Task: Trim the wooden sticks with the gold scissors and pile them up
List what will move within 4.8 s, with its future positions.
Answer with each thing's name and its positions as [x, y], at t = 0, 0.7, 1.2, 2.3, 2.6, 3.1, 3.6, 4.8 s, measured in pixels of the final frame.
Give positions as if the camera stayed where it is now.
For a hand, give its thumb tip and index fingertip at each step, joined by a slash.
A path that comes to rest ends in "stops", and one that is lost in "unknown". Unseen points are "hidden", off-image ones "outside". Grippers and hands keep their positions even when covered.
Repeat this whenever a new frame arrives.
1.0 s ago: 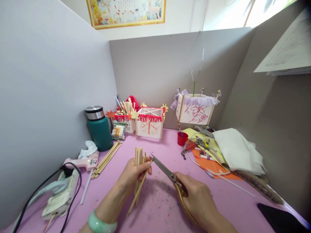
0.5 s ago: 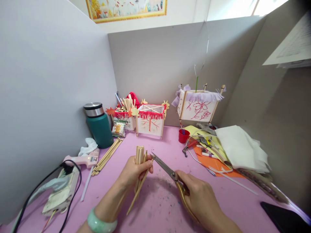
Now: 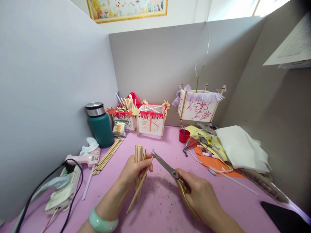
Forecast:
gold-handled scissors: [176, 177] [177, 178] [176, 177] [176, 178] [176, 176] [176, 178] [176, 178] [197, 168]
single wooden stick: [140, 184] [137, 185] [138, 184] [139, 186] [140, 185] [138, 186] [138, 185] [168, 166]
left hand: [153, 159]/[153, 158] [155, 163]/[152, 165] [155, 162]/[154, 161] [152, 161]/[152, 163] [152, 160]/[154, 159] [152, 160]/[151, 163] [151, 161]/[152, 160] [152, 157]/[149, 156]
right hand: [181, 182]/[175, 175] [183, 183]/[175, 174] [180, 181]/[177, 181] [182, 183]/[177, 179] [180, 182]/[176, 180] [182, 184]/[175, 177] [179, 183]/[177, 185] [187, 171]/[186, 166]

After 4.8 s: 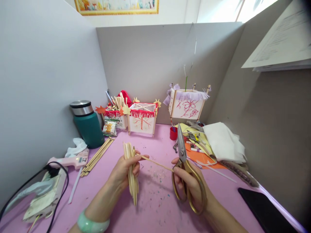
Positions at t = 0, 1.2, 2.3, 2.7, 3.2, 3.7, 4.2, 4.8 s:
gold-handled scissors: [184, 163] [168, 168] [167, 172] [166, 170] [166, 170] [166, 170] stops
bundle of wooden sticks: [132, 173] [135, 176] [136, 179] [135, 177] [136, 179] [136, 178] [136, 177] [134, 174]
single wooden stick: [157, 163] [134, 176] [132, 178] [131, 178] [132, 180] [133, 179] [133, 181] [131, 175]
left hand: [142, 155]/[139, 154] [144, 161]/[146, 151] [146, 158]/[148, 153] [144, 157]/[146, 153] [145, 160]/[146, 156] [145, 161]/[148, 155] [147, 161]/[147, 155] [142, 156]/[145, 150]
right hand: [175, 166]/[174, 162] [172, 174]/[167, 164] [172, 177]/[167, 174] [171, 178]/[165, 167] [170, 177]/[165, 169] [169, 175]/[165, 171] [171, 176]/[166, 170] [170, 174]/[167, 168]

